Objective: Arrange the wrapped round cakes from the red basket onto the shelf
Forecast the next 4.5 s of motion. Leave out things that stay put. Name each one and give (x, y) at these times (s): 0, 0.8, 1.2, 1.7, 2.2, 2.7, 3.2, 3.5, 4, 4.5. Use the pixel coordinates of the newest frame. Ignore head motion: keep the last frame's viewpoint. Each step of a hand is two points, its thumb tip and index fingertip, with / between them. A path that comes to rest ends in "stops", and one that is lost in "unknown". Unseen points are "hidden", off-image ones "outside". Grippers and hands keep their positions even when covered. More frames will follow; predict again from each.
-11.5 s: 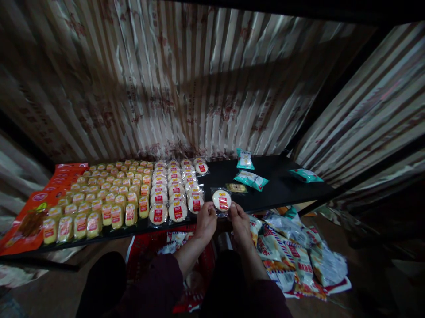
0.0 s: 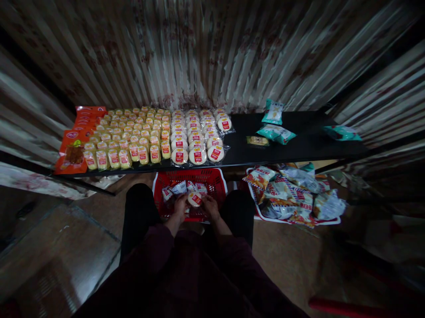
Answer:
wrapped round white cake with red label: (195, 199) (194, 193) (200, 191) (195, 196) (197, 197) (202, 195) (210, 193) (215, 188) (225, 178) (239, 167)
right hand: (201, 195)/(202, 197) (200, 195)/(200, 192) (203, 197)/(201, 189) (197, 202)/(198, 190) (203, 200)/(204, 193) (201, 201)/(201, 193) (217, 194)/(212, 190) (223, 188)/(219, 184) (233, 183)/(231, 178) (248, 172)/(246, 167)

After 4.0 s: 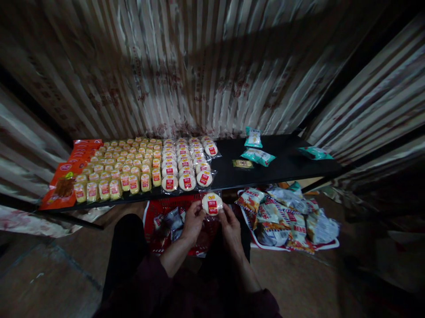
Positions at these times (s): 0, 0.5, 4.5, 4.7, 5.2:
wrapped round white cake with red label: (212, 204) (225, 191) (214, 155) stops
left hand: (207, 210)/(205, 202) (217, 198)/(217, 191) (234, 159)/(231, 155) (239, 161)/(236, 156) (227, 188)/(230, 174)
right hand: (220, 209)/(219, 203) (233, 196)/(232, 190) (221, 162)/(220, 157) (218, 162)/(219, 159) (227, 165)/(227, 161)

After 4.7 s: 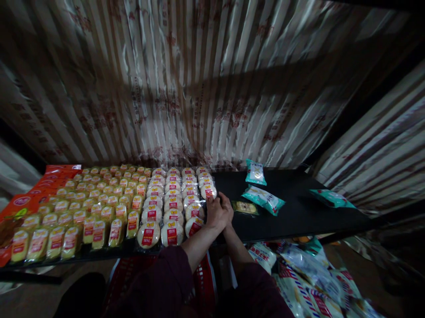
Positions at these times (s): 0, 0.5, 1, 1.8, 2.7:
left hand: (238, 207)/(234, 198) (223, 252)/(227, 227) (207, 264)/(206, 238) (208, 264)/(206, 234) (205, 267)/(205, 238)
right hand: (213, 201)/(214, 196) (223, 211)/(223, 202) (215, 224)/(213, 215) (204, 211)/(203, 203) (206, 225)/(208, 214)

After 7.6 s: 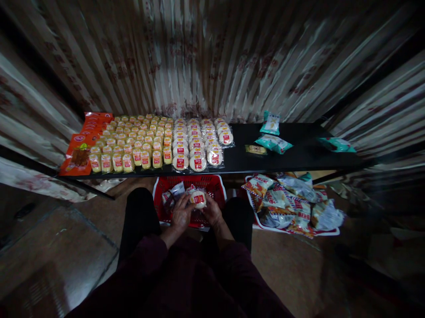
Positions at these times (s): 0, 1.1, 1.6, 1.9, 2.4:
wrapped round white cake with red label: (197, 199) (198, 201) (205, 193) (210, 188) (216, 186)
left hand: (190, 208)/(197, 205) (189, 194)/(193, 189) (196, 186)/(194, 178) (204, 195)/(202, 184) (209, 194)/(208, 182)
right hand: (205, 195)/(203, 195) (205, 201)/(204, 198) (212, 195)/(211, 188) (217, 191)/(217, 186) (223, 190)/(223, 182)

